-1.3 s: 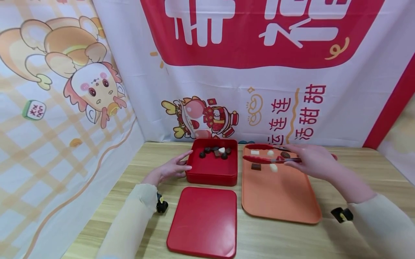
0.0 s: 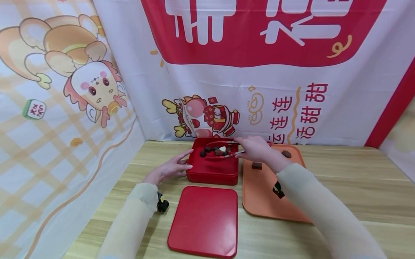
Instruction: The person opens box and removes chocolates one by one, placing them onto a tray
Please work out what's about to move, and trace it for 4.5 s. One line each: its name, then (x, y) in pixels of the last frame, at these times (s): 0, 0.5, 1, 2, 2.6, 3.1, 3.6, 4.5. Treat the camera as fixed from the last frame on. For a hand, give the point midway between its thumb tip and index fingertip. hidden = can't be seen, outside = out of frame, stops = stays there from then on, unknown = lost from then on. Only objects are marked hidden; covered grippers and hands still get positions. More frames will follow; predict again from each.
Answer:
red kitchen tongs: (230, 149) (223, 151) (220, 154) (226, 153) (244, 152) (272, 155) (290, 160) (314, 168)
dark heart-shaped chocolate: (203, 154) (203, 154) (202, 156) (204, 152) (218, 151) (240, 152) (257, 156) (279, 160)
right hand: (232, 149) (225, 150) (223, 154) (230, 152) (250, 154) (274, 157) (294, 164) (318, 171)

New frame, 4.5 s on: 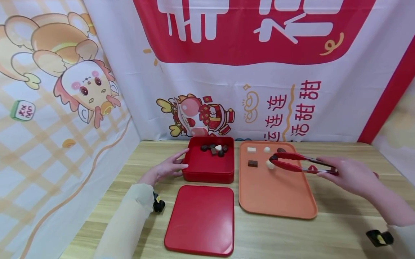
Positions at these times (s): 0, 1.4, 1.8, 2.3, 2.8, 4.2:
red kitchen tongs: (308, 165) (316, 169) (316, 162) (294, 153) (266, 149) (226, 148)
dark heart-shaped chocolate: (274, 158) (284, 164) (284, 165) (284, 165) (284, 165) hidden
right hand: (313, 168) (320, 174) (319, 167) (296, 157) (269, 151) (228, 147)

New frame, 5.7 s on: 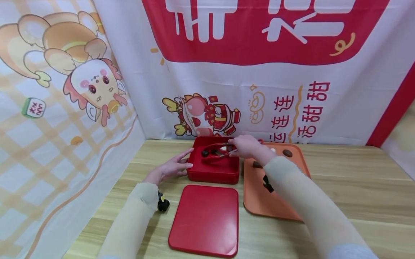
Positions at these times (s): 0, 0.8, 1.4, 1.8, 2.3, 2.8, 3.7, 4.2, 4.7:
red kitchen tongs: (222, 151) (223, 153) (223, 157) (225, 157) (232, 151) (248, 148) (282, 165) (293, 176) (293, 179)
rounded dark chocolate: (205, 153) (205, 156) (204, 162) (206, 162) (209, 154) (222, 149) (247, 164) (260, 173) (259, 179)
right hand: (225, 149) (227, 151) (226, 155) (228, 155) (237, 150) (254, 148) (288, 166) (299, 179) (296, 182)

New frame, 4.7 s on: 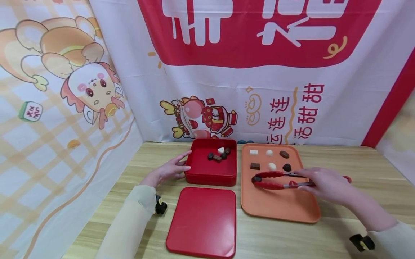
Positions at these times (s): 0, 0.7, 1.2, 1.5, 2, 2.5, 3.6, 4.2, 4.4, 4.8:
red kitchen tongs: (290, 180) (289, 178) (280, 161) (268, 153) (248, 151) (236, 149) (227, 153) (224, 156) stops
right hand: (292, 182) (292, 180) (282, 163) (270, 154) (252, 150) (241, 149) (230, 151) (227, 154) stops

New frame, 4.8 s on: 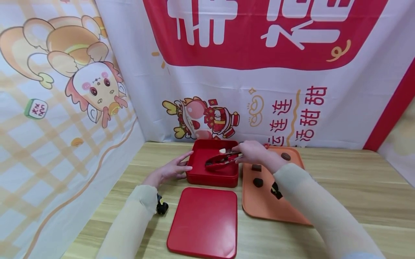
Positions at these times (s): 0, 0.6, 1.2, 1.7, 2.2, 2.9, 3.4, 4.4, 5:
red kitchen tongs: (226, 158) (227, 157) (238, 152) (250, 152) (277, 161) (306, 176) (310, 182) (310, 180) (290, 162)
dark oval chocolate: (209, 163) (210, 162) (216, 155) (226, 153) (245, 161) (272, 174) (278, 180) (276, 183) (276, 183)
right hand: (230, 156) (232, 156) (243, 152) (258, 152) (280, 162) (310, 180) (315, 186) (313, 183) (292, 163)

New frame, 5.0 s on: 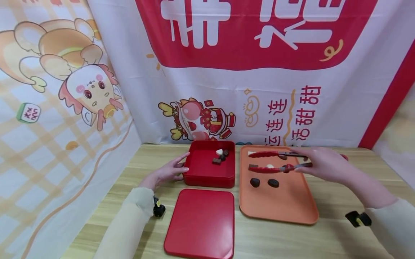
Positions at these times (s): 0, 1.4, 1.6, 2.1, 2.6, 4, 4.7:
red kitchen tongs: (285, 161) (237, 151) (235, 152) (230, 156) (229, 157) (242, 154) (276, 157)
brown square chocolate: (217, 161) (217, 161) (217, 161) (213, 163) (212, 163) (218, 155) (244, 156)
right hand: (287, 162) (240, 149) (239, 151) (234, 154) (234, 155) (249, 152) (280, 158)

